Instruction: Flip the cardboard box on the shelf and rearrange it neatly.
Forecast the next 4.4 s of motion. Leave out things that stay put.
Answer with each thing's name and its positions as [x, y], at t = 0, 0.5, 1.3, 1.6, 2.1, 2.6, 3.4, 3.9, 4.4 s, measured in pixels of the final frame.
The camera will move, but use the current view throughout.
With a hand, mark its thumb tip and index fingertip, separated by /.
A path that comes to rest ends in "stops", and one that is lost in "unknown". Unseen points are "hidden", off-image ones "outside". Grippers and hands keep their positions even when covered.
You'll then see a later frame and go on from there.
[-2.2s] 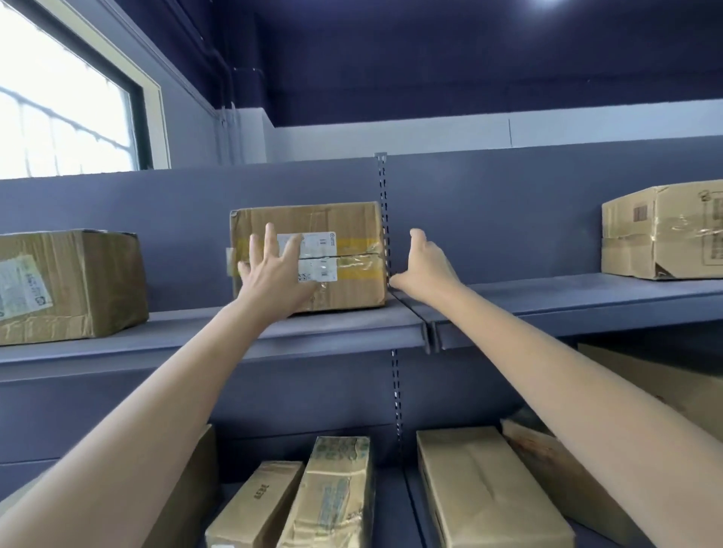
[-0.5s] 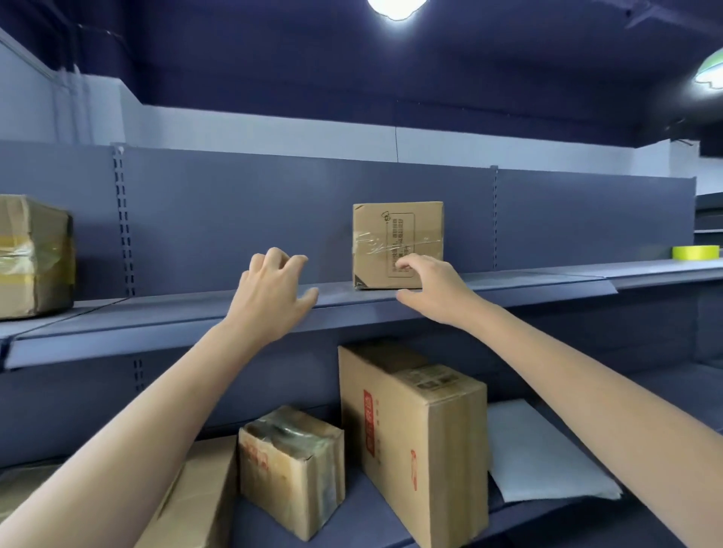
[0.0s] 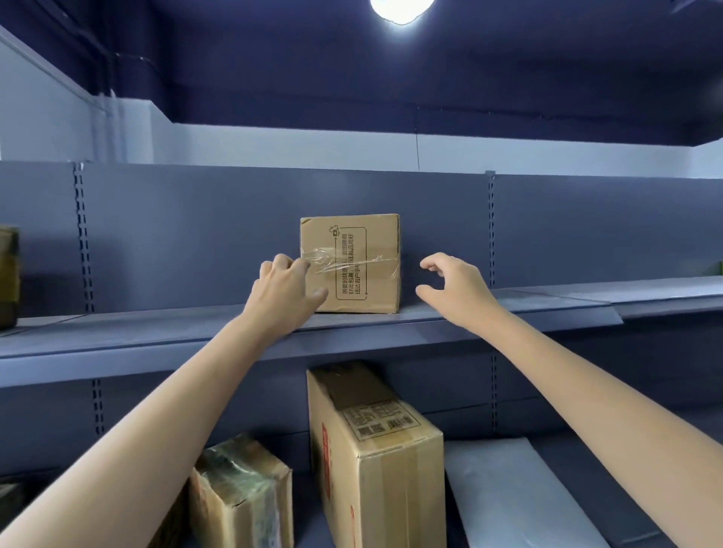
cardboard box with red lettering and white label: [350, 263] [348, 265] [302, 235] [287, 214] [285, 219] [251, 239] [244, 241] [172, 243] [133, 271]
left hand: [323, 285]/[305, 257] [328, 285]/[314, 283] [263, 234]/[250, 186] [242, 215]/[255, 155] [235, 149]/[217, 110] [199, 247]/[184, 209] [212, 182]/[184, 152] [85, 238]/[49, 228] [80, 298]/[35, 272]
right hand: [419, 282]/[420, 259] [374, 283]/[386, 276] [305, 294]/[315, 282] [316, 228]/[375, 213] [314, 223]/[361, 181] [289, 244]/[308, 224] [297, 278]/[306, 292] [226, 264]/[249, 239] [204, 265]/[220, 238]

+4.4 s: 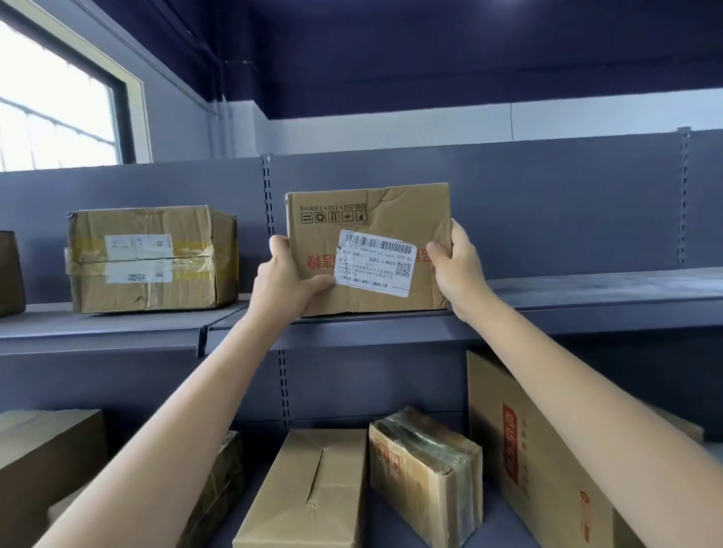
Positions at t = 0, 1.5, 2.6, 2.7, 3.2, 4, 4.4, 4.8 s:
cardboard box with red lettering and white label: [369, 249] [352, 252] stops
left hand: [332, 274]/[294, 251] [189, 375]/[172, 323] unknown
right hand: [432, 242]/[438, 215] [290, 374]/[290, 321] outside outside outside outside outside outside

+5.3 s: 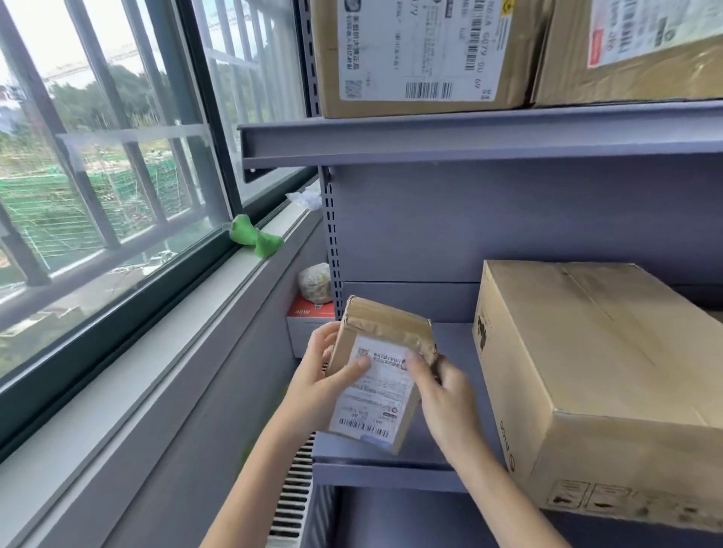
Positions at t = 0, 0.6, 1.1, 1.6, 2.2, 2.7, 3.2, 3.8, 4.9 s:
small taped cardboard box with white label: [380, 373] [370, 389] [369, 370] [377, 370] stops
large PICO cardboard box: [599, 384] [599, 384] [599, 384] [599, 384] [599, 384] [668, 385] [673, 331] [624, 371] outside
left hand: [375, 358]/[355, 324] [395, 403]/[388, 342] [372, 383]/[353, 336] [381, 385]/[372, 340] [560, 493]/[522, 428] [668, 499]/[608, 423] [641, 377]/[601, 308] [567, 394]/[555, 340] outside/[591, 416]
right hand: [406, 352]/[403, 366] [394, 397]/[389, 333] [401, 380]/[399, 331] [425, 387]/[424, 331] outside outside outside outside outside

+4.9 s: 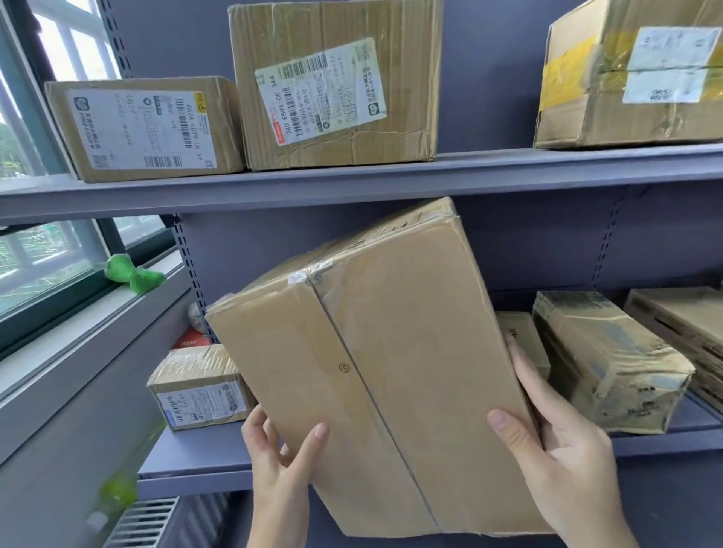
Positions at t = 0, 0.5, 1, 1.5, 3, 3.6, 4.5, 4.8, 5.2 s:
large PICO cardboard box: [378, 379] [383, 379] [412, 398] [387, 364] [400, 360] [399, 355] [421, 357] [444, 367] [412, 372]
left hand: [334, 438]/[283, 395] [352, 466]/[285, 424] [349, 541]/[281, 501] [363, 445]/[334, 440] [313, 393]/[253, 335] [296, 393]/[235, 357] [449, 253]/[411, 264] [430, 333]/[402, 288] [279, 487]/[269, 364]
right hand: [492, 420]/[514, 346] [514, 429]/[543, 361] [498, 414]/[489, 332] [386, 360]/[366, 304] [479, 362]/[512, 339] [436, 359]/[495, 305] [569, 387]/[552, 375] [592, 409]/[549, 379] [551, 390]/[541, 350]

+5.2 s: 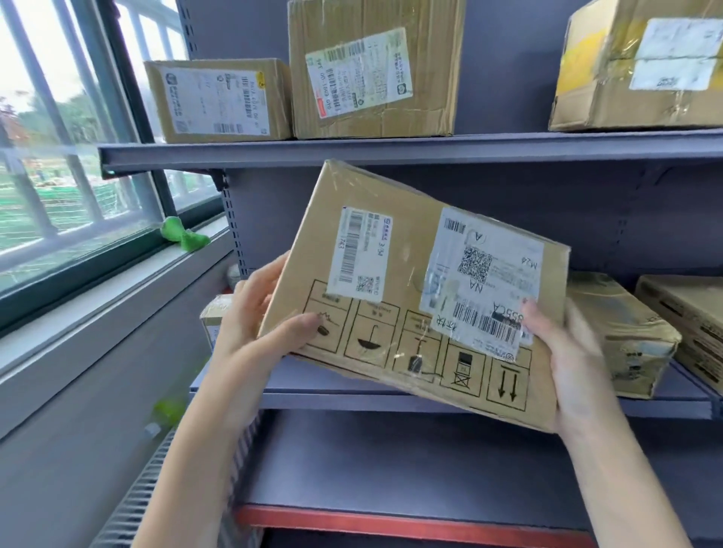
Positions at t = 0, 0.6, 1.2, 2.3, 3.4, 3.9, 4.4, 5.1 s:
large PICO cardboard box: [416, 296] [398, 315] [388, 332] [390, 316] [373, 317] [360, 316] stops
left hand: [317, 329]/[312, 261] [302, 284]/[320, 225] [354, 274]/[324, 225] [334, 382]/[337, 374] [324, 345]/[296, 322] [326, 404]/[298, 377] [474, 404]/[460, 378] [528, 346]/[502, 324]
right hand: [520, 306]/[517, 279] [458, 368]/[512, 309] [403, 410]/[434, 394] [395, 313]/[419, 269] [412, 359]/[437, 328] [463, 373]/[487, 347] [560, 378]/[567, 352] [549, 349]/[563, 333]

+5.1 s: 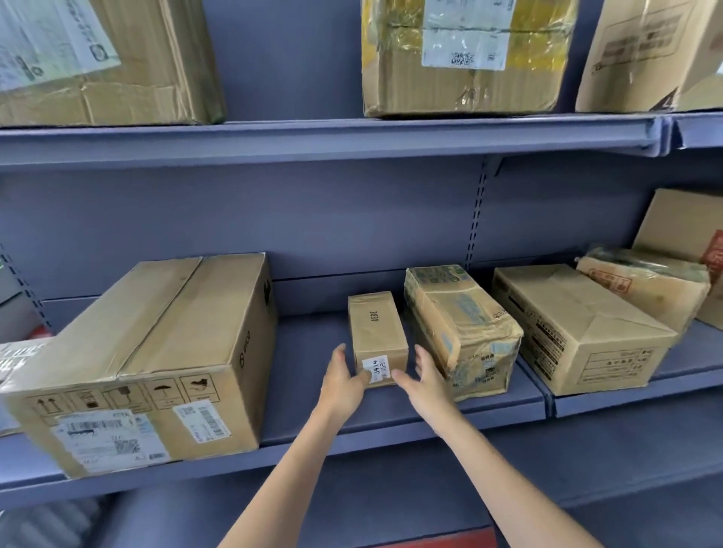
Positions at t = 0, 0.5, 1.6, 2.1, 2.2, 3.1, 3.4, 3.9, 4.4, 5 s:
small oblong cardboard box: [377, 337] [376, 336] [372, 398] [359, 359] [358, 354] [350, 358] stops
worn cardboard box with patterned tape: [463, 329] [463, 329] [463, 329] [463, 329] [463, 329] [460, 336] [502, 347] [509, 347] [503, 338] [490, 348]
left hand: [367, 369]/[346, 343] [360, 349]/[356, 319] [348, 417]/[344, 377] [330, 377]/[336, 347] [327, 371]/[334, 342] [472, 415]/[472, 371] [525, 424]/[505, 352] [531, 373]/[514, 307] [476, 427]/[424, 412] [462, 396]/[415, 360]
right hand: [389, 369]/[411, 344] [377, 362]/[397, 316] [412, 413]/[402, 396] [400, 384]/[387, 362] [396, 379]/[383, 356] [495, 404]/[501, 361] [548, 406]/[564, 352] [561, 373]/[578, 312] [561, 354]/[586, 285] [600, 388]/[612, 355]

